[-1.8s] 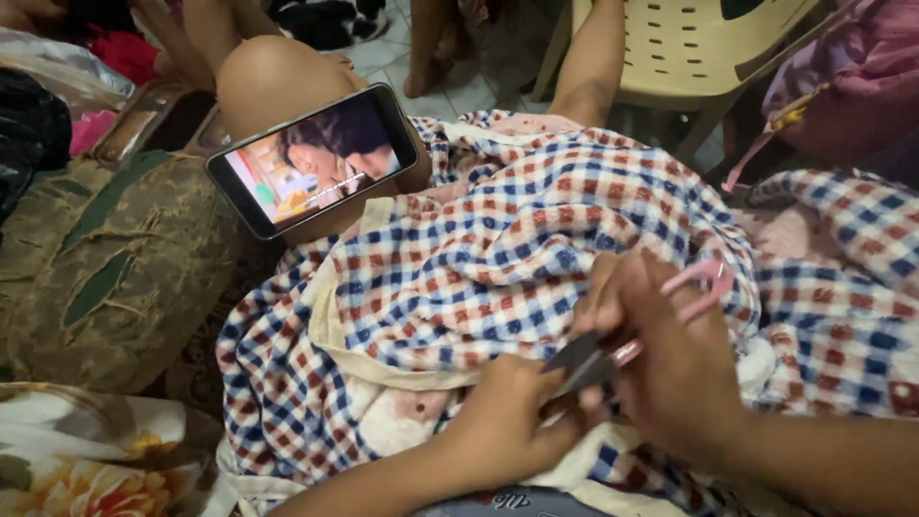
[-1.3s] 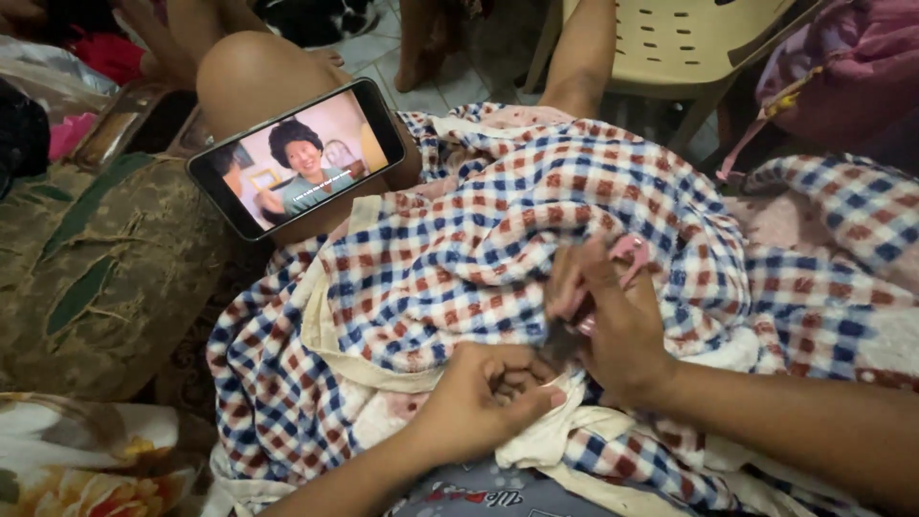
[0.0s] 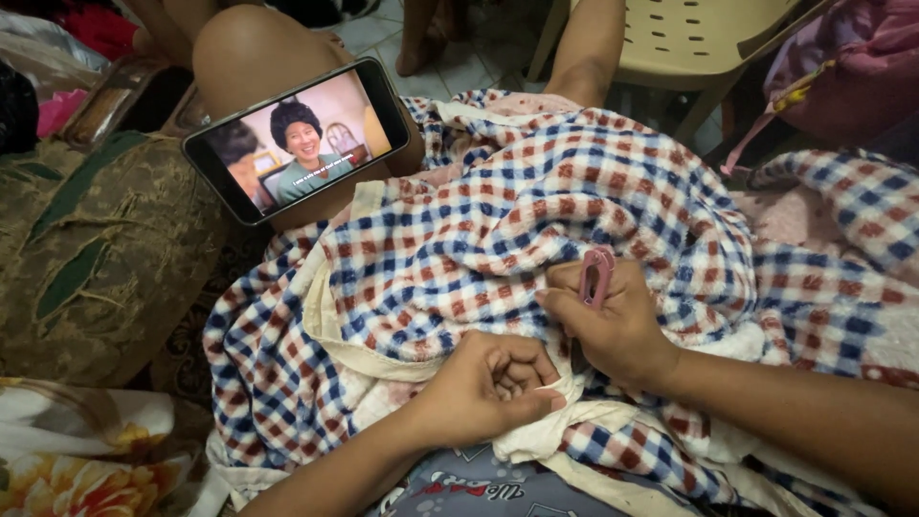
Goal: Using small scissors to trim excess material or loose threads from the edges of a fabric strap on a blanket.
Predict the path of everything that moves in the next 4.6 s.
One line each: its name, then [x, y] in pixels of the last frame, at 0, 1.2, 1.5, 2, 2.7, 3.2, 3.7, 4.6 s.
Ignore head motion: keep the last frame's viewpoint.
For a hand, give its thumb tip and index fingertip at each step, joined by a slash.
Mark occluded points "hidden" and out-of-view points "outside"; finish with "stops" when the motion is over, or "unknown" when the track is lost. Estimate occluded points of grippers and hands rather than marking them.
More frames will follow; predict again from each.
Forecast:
left hand: [559, 406]/[552, 400] [548, 423]/[544, 410] [547, 423]/[545, 410] [540, 431]/[532, 418] [534, 435]/[526, 421] [536, 433]/[528, 419] [528, 438]/[525, 424] [521, 444]/[520, 432]
right hand: [544, 298]/[591, 328] [550, 283]/[587, 326] [544, 297]/[573, 333] [544, 294]/[572, 333] [547, 289]/[579, 330] [544, 293]/[572, 333] [546, 290]/[577, 330] [533, 312]/[571, 343]

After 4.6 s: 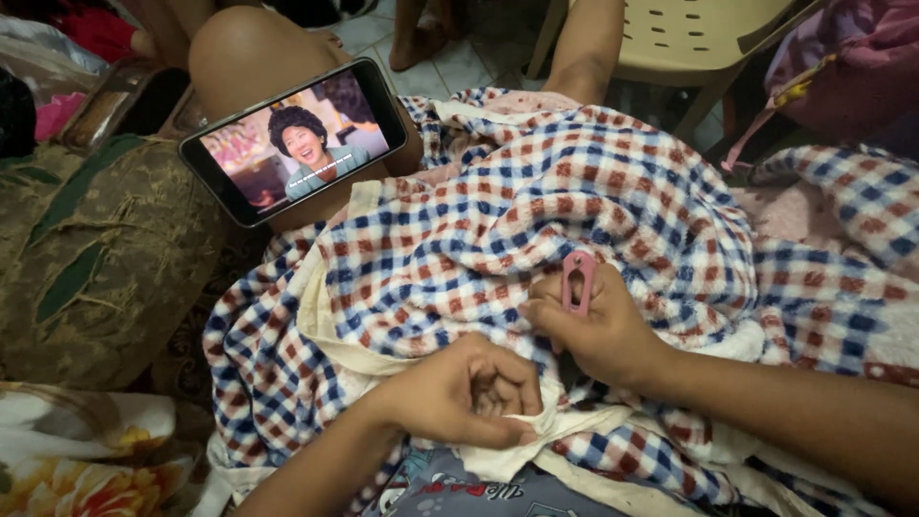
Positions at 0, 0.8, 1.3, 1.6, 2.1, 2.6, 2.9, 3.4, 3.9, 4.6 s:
small pink thread snips: [576, 304] [678, 396] [637, 330] [602, 275] [627, 283] [620, 281] [610, 288] [626, 275] [611, 277] [612, 280]
left hand: [518, 443]/[516, 431] [534, 379]/[535, 376] [556, 394]/[530, 363] [572, 369]/[564, 349] [563, 393]/[533, 389] [571, 406]/[544, 398] [566, 407]/[540, 400] [359, 253]/[329, 220] [200, 204]/[212, 128] [219, 201]/[243, 159]
right hand: [529, 311]/[567, 341] [656, 367]/[660, 335] [819, 257]/[810, 319] [691, 200]/[576, 240] [581, 249]/[601, 304] [565, 263]/[602, 307] [554, 276]/[605, 312] [584, 256]/[598, 278] [568, 260]/[590, 302] [567, 262]/[596, 303]

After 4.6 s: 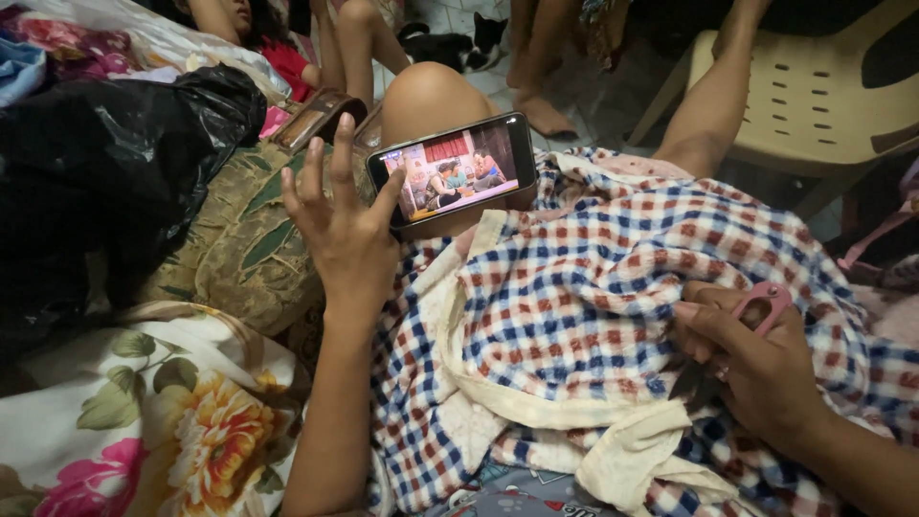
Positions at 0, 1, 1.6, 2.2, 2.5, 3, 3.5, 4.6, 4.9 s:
small pink thread snips: [735, 337] [745, 347] [721, 340] [696, 332] [705, 330] [684, 347] [701, 340] [703, 356] [693, 342]
left hand: [373, 202]/[402, 171] [666, 437]/[636, 427] [656, 446]/[634, 443] [650, 458]/[633, 448] [650, 460]/[631, 452] [643, 467]/[627, 456] [638, 473]/[622, 460] [619, 469]/[609, 459] [618, 471]/[609, 461]
right hand: [688, 312]/[713, 357] [731, 295]/[706, 336] [686, 297]/[685, 362] [657, 299]/[678, 369] [667, 295]/[678, 369] [641, 320]/[661, 381] [666, 300]/[677, 374] [687, 303]/[689, 362] [659, 307]/[668, 372]

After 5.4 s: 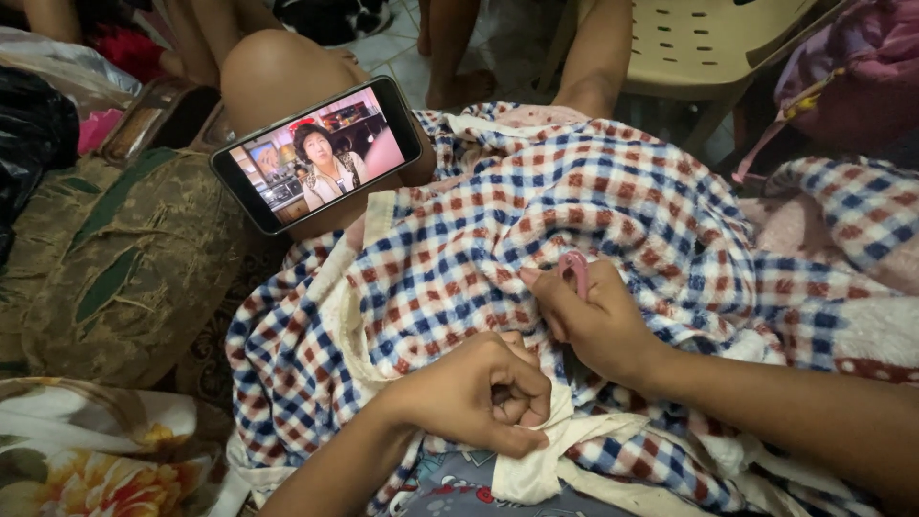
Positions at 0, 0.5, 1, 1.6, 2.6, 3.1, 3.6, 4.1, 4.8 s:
small pink thread snips: [574, 299] [563, 310] [569, 304] [574, 301] [604, 302] [581, 309] [568, 306] stops
left hand: [536, 442]/[522, 436] [529, 446]/[517, 440] [524, 453]/[513, 441] [517, 459]/[510, 446] [574, 400]/[519, 424] [534, 425]/[516, 430] [536, 432]/[527, 432] [533, 438]/[520, 438] [526, 448]/[504, 449]
right hand: [532, 276]/[557, 339] [523, 294]/[554, 348] [533, 285]/[562, 346] [533, 268]/[560, 335] [587, 239]/[594, 304] [548, 272]/[564, 333] [530, 279]/[546, 344] [525, 290]/[548, 348] [525, 285]/[543, 349]

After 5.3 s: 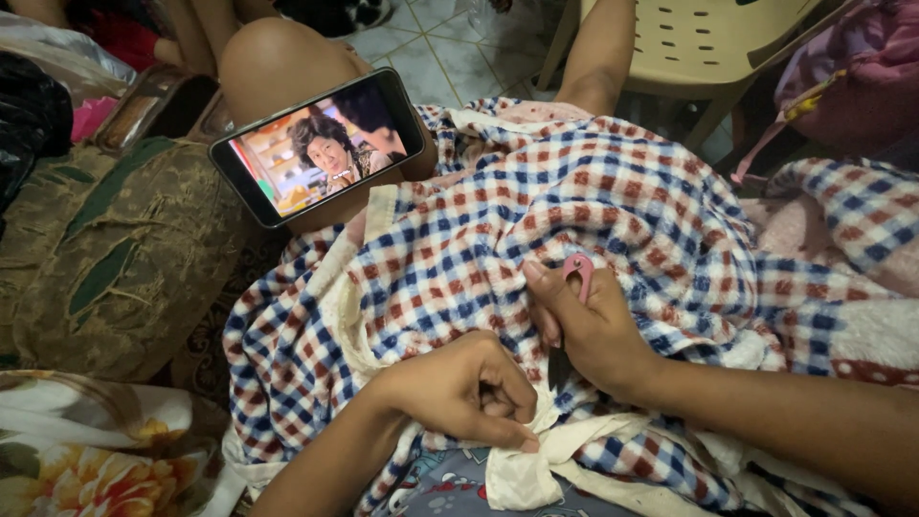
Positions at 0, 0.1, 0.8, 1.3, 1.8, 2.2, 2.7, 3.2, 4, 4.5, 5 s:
small pink thread snips: [572, 304] [569, 306] [566, 310] [552, 328] [576, 319] [561, 317] [549, 322] [558, 317] [525, 328] [532, 336] [529, 334]
left hand: [524, 449]/[501, 448] [526, 449]/[500, 448] [522, 453]/[497, 452] [522, 456]/[485, 449] [511, 480]/[496, 469] [509, 473]/[498, 459] [505, 472]/[500, 461] [493, 479]/[492, 465] [488, 482]/[491, 470] [482, 481]/[484, 471] [477, 489]/[478, 481]
right hand: [535, 270]/[547, 339] [531, 274]/[548, 342] [528, 279]/[544, 347] [508, 311]/[530, 365] [548, 268]/[560, 321] [528, 285]/[541, 344] [509, 303]/[541, 365] [520, 285]/[541, 348] [490, 313]/[514, 371] [496, 310]/[512, 373] [491, 303]/[519, 368]

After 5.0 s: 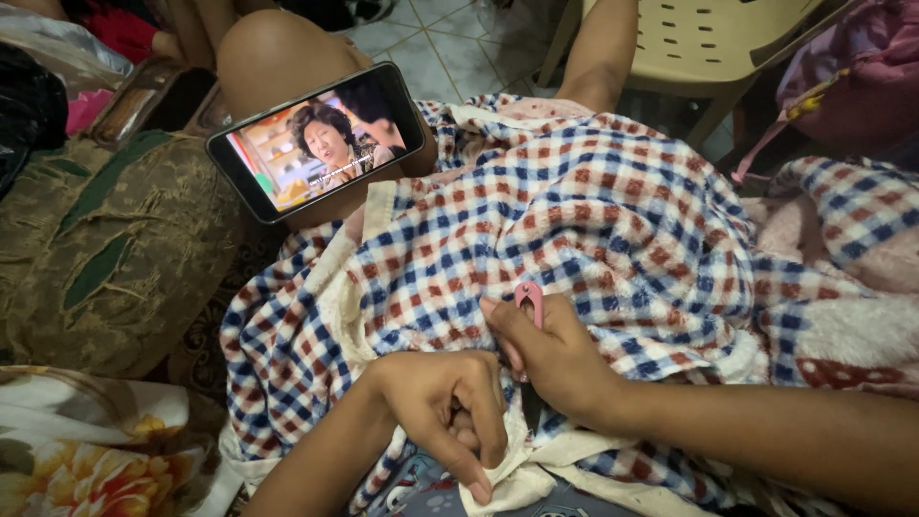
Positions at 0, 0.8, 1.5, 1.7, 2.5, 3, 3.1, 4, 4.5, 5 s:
small pink thread snips: [530, 336] [569, 413] [674, 418] [700, 420] [672, 345] [565, 267] [595, 250] [587, 285] stops
checkered blanket with cream edging: [549, 290] [548, 296] [567, 328] [551, 315] [540, 305] stops
left hand: [477, 491]/[478, 483] [471, 368]/[452, 398] outside outside/[178, 428] [579, 374]/[538, 362] [539, 404]/[529, 409] [530, 403]/[515, 415] [529, 395]/[526, 406] [526, 393]/[525, 408] [526, 396]/[517, 407]
right hand: [492, 304]/[520, 370] [555, 400]/[544, 365] [753, 302]/[794, 309] [677, 363]/[703, 365] [685, 363]/[614, 313] [620, 199]/[523, 223] [658, 188]/[573, 209] [556, 225]/[568, 314] [559, 218]/[572, 307] [550, 224]/[566, 312]

